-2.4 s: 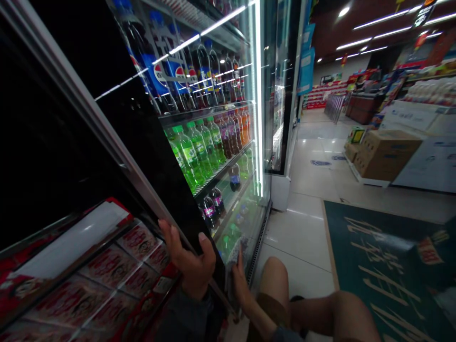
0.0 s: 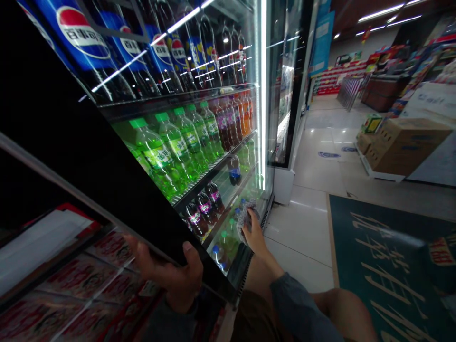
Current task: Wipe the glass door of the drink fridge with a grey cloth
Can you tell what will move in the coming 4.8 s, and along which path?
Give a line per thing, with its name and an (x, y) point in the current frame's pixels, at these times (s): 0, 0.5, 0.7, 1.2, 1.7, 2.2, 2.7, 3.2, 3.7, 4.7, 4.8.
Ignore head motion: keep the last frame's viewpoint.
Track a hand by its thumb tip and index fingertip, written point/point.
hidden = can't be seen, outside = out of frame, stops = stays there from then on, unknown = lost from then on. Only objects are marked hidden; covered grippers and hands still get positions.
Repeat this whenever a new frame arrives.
grey cloth: (245, 220) (244, 222) (244, 222) (243, 223) (244, 222) (243, 224) (243, 221) (244, 216) (241, 225) (241, 227) (242, 229)

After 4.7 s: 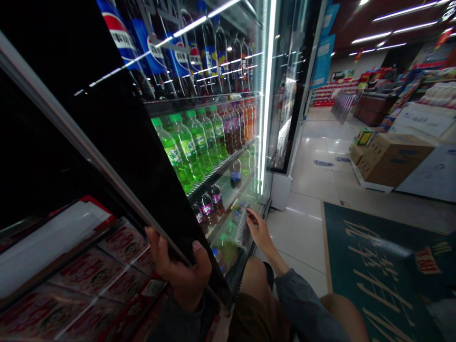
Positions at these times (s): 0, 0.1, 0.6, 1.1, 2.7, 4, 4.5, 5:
grey cloth: (243, 229) (243, 231) (244, 227) (245, 221) hidden hidden (185, 230) (254, 183)

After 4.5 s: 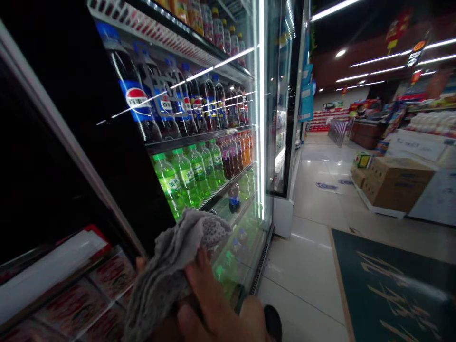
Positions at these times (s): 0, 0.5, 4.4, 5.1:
grey cloth: (175, 261) (250, 209) (271, 139) (214, 206)
right hand: (179, 306)/(188, 247) (243, 214)/(246, 206) (263, 146)/(259, 142) (210, 230)/(199, 222)

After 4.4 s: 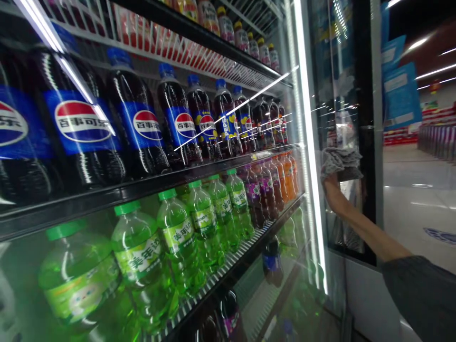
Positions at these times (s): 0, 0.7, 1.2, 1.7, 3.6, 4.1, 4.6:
grey cloth: (338, 162) outside hidden hidden hidden hidden hidden
right hand: (322, 175)/(313, 168) outside unknown

